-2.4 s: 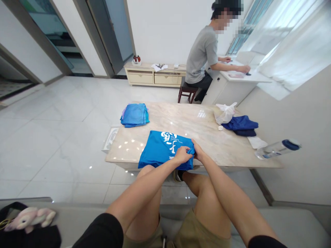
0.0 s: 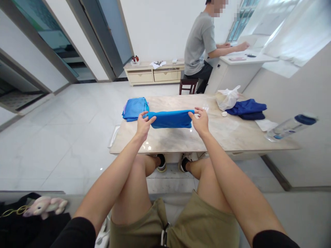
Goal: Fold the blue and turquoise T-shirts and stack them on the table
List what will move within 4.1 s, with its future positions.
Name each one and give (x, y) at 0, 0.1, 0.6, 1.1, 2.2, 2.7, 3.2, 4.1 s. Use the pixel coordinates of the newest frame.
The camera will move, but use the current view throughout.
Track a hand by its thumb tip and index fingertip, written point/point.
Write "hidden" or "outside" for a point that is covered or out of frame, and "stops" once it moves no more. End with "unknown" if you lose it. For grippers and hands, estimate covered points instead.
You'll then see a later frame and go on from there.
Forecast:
bright blue printed T-shirt: (171, 119) (170, 119) (176, 137) (175, 136) (176, 135) (175, 135) (170, 134) (134, 104)
left hand: (157, 117)/(147, 112) (154, 116)/(145, 110) (157, 124)/(154, 120) (163, 139)/(163, 137) (165, 143)/(165, 142) (165, 141)/(165, 141) (157, 137)/(157, 135) (132, 140)/(132, 140)
right hand: (189, 112)/(191, 114) (189, 111)/(193, 115) (189, 122)/(189, 121) (187, 152)/(185, 142) (188, 144)/(189, 143) unknown

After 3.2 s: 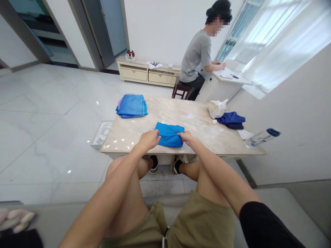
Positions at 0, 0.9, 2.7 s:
bright blue printed T-shirt: (170, 135) (135, 100) (162, 105)
left hand: (159, 137)/(158, 135) (132, 137)/(131, 137) (171, 89)/(167, 94)
right hand: (175, 133)/(177, 132) (140, 119)/(142, 114) (171, 139)/(167, 131)

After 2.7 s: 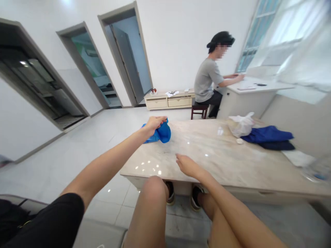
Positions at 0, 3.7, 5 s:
bright blue printed T-shirt: (163, 132) (186, 160) (182, 163)
left hand: (169, 117)/(167, 121) (175, 163)/(177, 157) (163, 154)/(161, 150)
right hand: (174, 164)/(172, 156) (193, 180)/(192, 172) unknown

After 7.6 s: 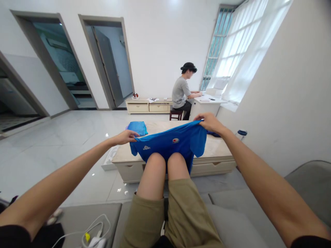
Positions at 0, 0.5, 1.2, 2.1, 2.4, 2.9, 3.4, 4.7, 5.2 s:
left hand: (140, 140)/(139, 137) (135, 129)/(134, 130) (130, 132)/(129, 130) (137, 133)/(132, 130) (135, 123)/(129, 121) (141, 136)/(137, 140) (160, 147)/(159, 144) (145, 166)/(143, 158) (142, 164)/(141, 160)
right hand: (198, 122)/(193, 121) (202, 123)/(200, 122) (200, 123)/(199, 123) (209, 122)/(205, 123) (208, 109)/(209, 111) (210, 122)/(210, 126) (180, 143)/(181, 139) (194, 170)/(196, 171) (199, 176)/(200, 179)

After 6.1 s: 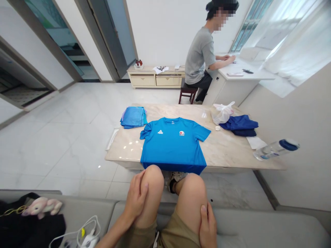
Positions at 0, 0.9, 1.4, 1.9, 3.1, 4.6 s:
left hand: (145, 181)/(146, 171) (130, 185)/(135, 181) (149, 164)/(146, 166) (146, 172)/(141, 175) (144, 133)/(142, 138) (146, 137)/(147, 137)
right hand: (204, 206)/(202, 199) (205, 207)/(199, 199) (198, 167)/(202, 168) (200, 181)/(201, 185) (212, 147)/(215, 150) (188, 146)/(191, 139)

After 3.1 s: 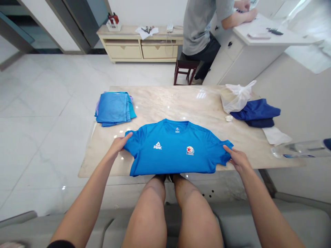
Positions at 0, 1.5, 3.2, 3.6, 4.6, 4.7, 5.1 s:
bright blue printed T-shirt: (175, 148) (171, 149) (174, 133) (175, 141) (172, 155) stops
left hand: (132, 134)/(129, 139) (136, 138)/(137, 138) (154, 89)/(150, 90) (141, 144)/(139, 144) outside/(152, 238) outside/(144, 242) outside/(113, 228)
right hand: (222, 145)/(225, 148) (193, 146)/(196, 136) unknown

